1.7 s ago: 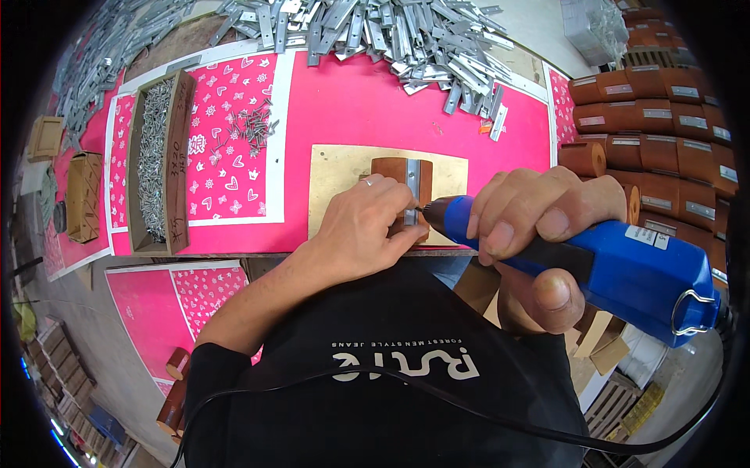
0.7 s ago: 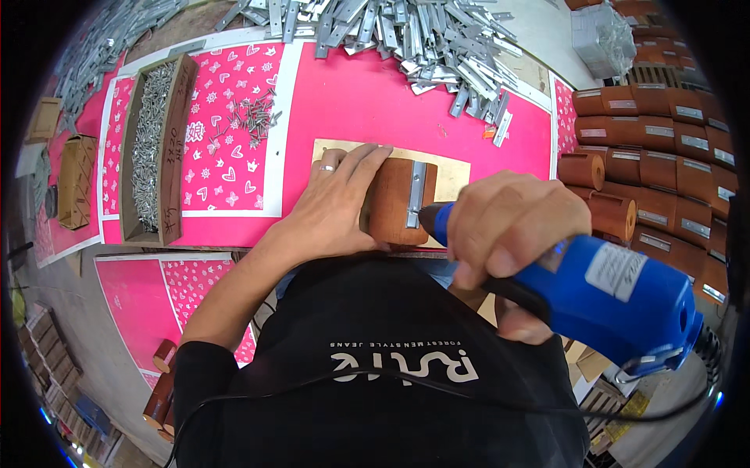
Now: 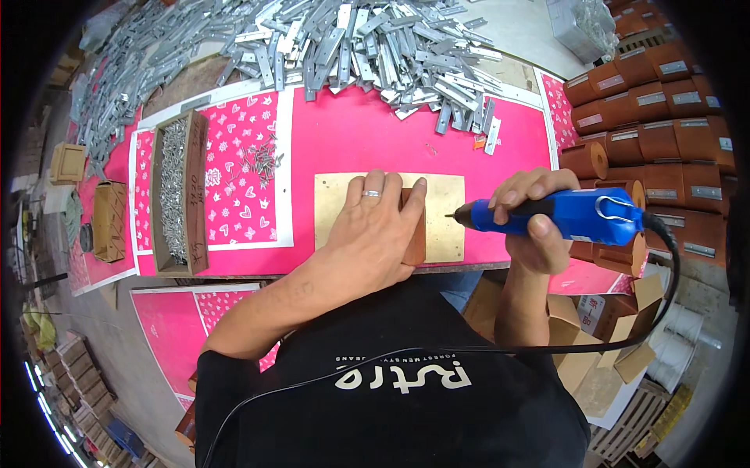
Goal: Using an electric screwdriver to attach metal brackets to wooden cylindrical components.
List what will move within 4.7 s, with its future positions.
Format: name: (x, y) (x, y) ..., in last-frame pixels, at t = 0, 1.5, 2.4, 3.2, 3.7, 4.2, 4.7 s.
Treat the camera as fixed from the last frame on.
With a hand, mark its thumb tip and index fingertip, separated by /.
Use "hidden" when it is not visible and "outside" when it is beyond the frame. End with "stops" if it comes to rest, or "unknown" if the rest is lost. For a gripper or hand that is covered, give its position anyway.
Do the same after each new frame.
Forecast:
blue electric screwdriver: (553, 215) (544, 218) (539, 224) (566, 231) (559, 208) (535, 200) (496, 190)
flat metal bracket: hidden (396, 174) (398, 220) stops
small screw: hidden hidden hidden (314, 183) (392, 208) (381, 220) (380, 208)
left hand: (406, 254)/(421, 182) (402, 155)/(398, 140) (320, 168)/(314, 149) (313, 185)/(312, 173) (381, 214)/(382, 207) (394, 219)/(390, 206) (407, 221)/(397, 196)
right hand: (532, 226)/(538, 188) (505, 207)/(525, 184) (512, 215)/(527, 191) (583, 230)/(580, 196) (647, 212)/(615, 162) (569, 193)/(529, 126) (405, 196)/(433, 137)

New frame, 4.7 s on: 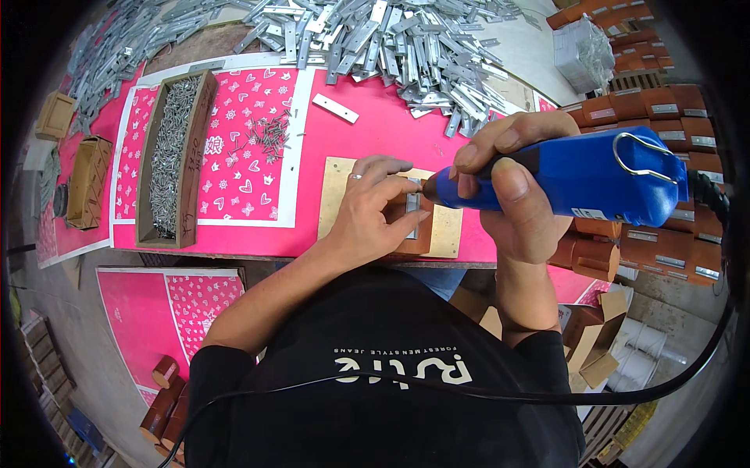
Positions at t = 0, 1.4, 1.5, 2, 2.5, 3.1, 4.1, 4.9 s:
blue electric screwdriver: (560, 179) (579, 226) (578, 227) (583, 227) (574, 218) (573, 206) (535, 227) (587, 239)
flat metal bracket: (412, 208) (414, 208) (414, 208) (414, 208) (414, 208) (414, 208) (413, 205) (388, 219)
small screw: hidden hidden hidden (396, 221) (409, 227) (420, 224) hidden hidden
left hand: (419, 212)/(415, 186) (289, 162)/(290, 145) (302, 143)/(302, 131) (390, 219)/(393, 211) (397, 230)/(399, 222) (408, 233)/(403, 234) (408, 240)/(405, 218) (409, 266)/(410, 176)
right hand: (495, 172)/(509, 132) (598, 251)/(597, 201) (593, 248)/(594, 201) (630, 251)/(621, 204) (633, 233)/(618, 183) (584, 202)/(571, 156) (433, 269)/(466, 194) (590, 267)/(592, 221)

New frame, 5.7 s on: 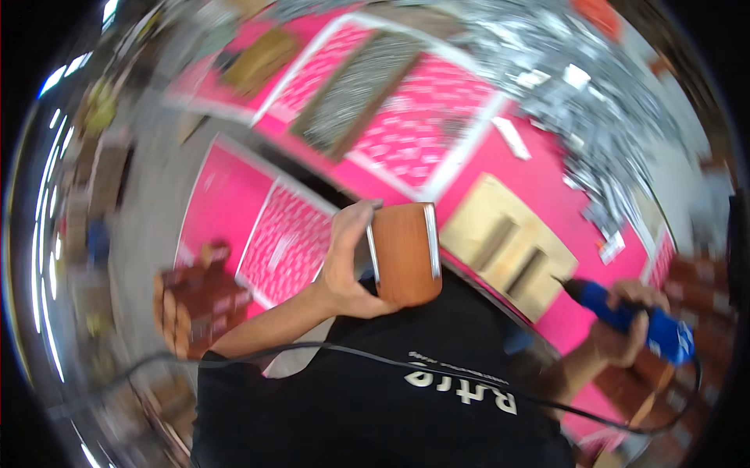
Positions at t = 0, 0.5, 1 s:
blue electric screwdriver: (633, 318) (626, 243) (628, 257)
brown wooden cylinder: (404, 254) (214, 275) (184, 253)
left hand: (406, 284)/(370, 215) (204, 275)/(216, 276) (194, 248)/(168, 250)
right hand: (641, 323)/(653, 296) (653, 233)/(645, 210) (647, 237)/(642, 219)

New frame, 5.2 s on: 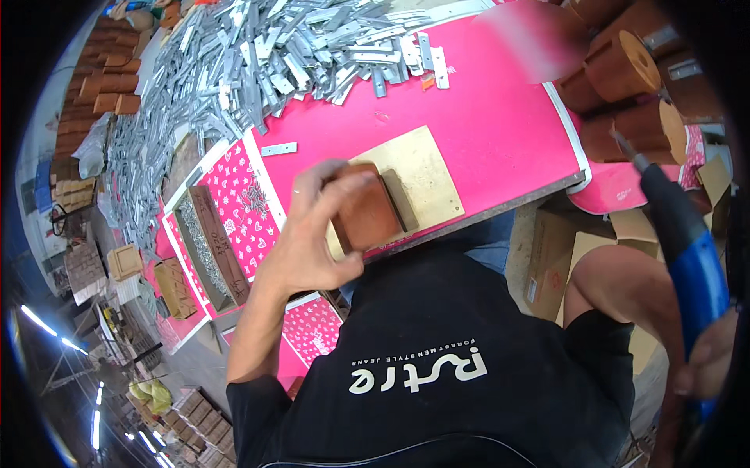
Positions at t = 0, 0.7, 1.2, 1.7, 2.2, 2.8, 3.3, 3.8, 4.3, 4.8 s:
blue electric screwdriver: (691, 263) (524, 153) (516, 157) (498, 148) (487, 153) (498, 148) (499, 149) (482, 142) (468, 131) (441, 138)
brown wooden cylinder: (364, 207) (357, 217) (343, 189) (358, 213) stops
flat metal bracket: (279, 149) (279, 149) (279, 149) (279, 149) (275, 151) (353, 147) (365, 203) stops
left hand: (353, 246)/(362, 171) (377, 249)/(355, 182) (341, 188)/(310, 155) (387, 238)/(356, 177) (290, 153)/(281, 155) (365, 125)/(346, 124) (274, 169)/(266, 156) (261, 174)/(258, 174) (344, 206)/(355, 202) (332, 205)/(346, 206)

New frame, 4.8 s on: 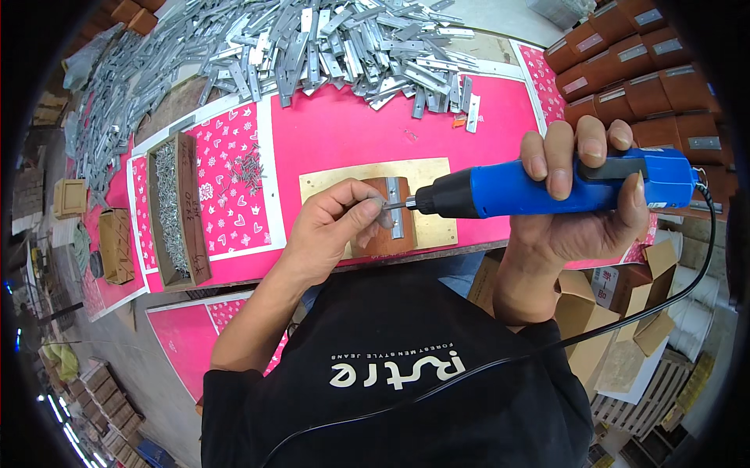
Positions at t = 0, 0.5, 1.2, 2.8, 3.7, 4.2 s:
blue electric screwdriver: (557, 187) (562, 187) (568, 179) (525, 186) (572, 236) (567, 230)
small screw: (388, 207) (390, 204) (395, 205) (387, 188) hidden hidden
left hand: (372, 200)/(381, 206) (372, 198)/(381, 207) (389, 211)/(391, 204) (395, 205)/(395, 173) (249, 150)/(240, 155) (285, 182)/(287, 176)
right hand: (641, 193)/(628, 135) (646, 203)/(634, 141) (638, 167)/(622, 114) (487, 207)/(484, 142) (569, 270)/(584, 207) (574, 271)/(581, 202)

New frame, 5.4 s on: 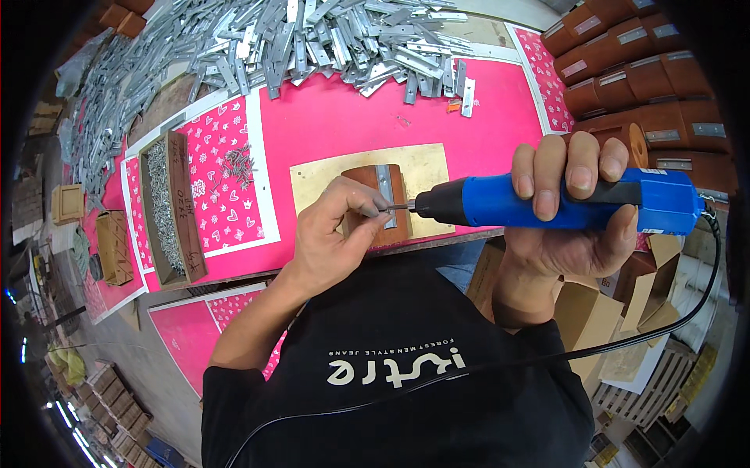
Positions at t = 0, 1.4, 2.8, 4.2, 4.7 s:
blue electric screwdriver: (562, 201) (553, 219) (561, 206) (523, 194) (521, 192)
flat metal bracket: hidden hidden hidden (357, 163) (364, 203)
left hand: (376, 218)/(371, 214) (393, 228)/(395, 193) (385, 240)/(389, 161) (364, 141)/(363, 139) (251, 152)/(246, 137)
right hand: (634, 226)/(621, 165) (531, 244)/(528, 176) (542, 230)/(550, 181) (466, 194)/(492, 159) (475, 195)/(497, 161)

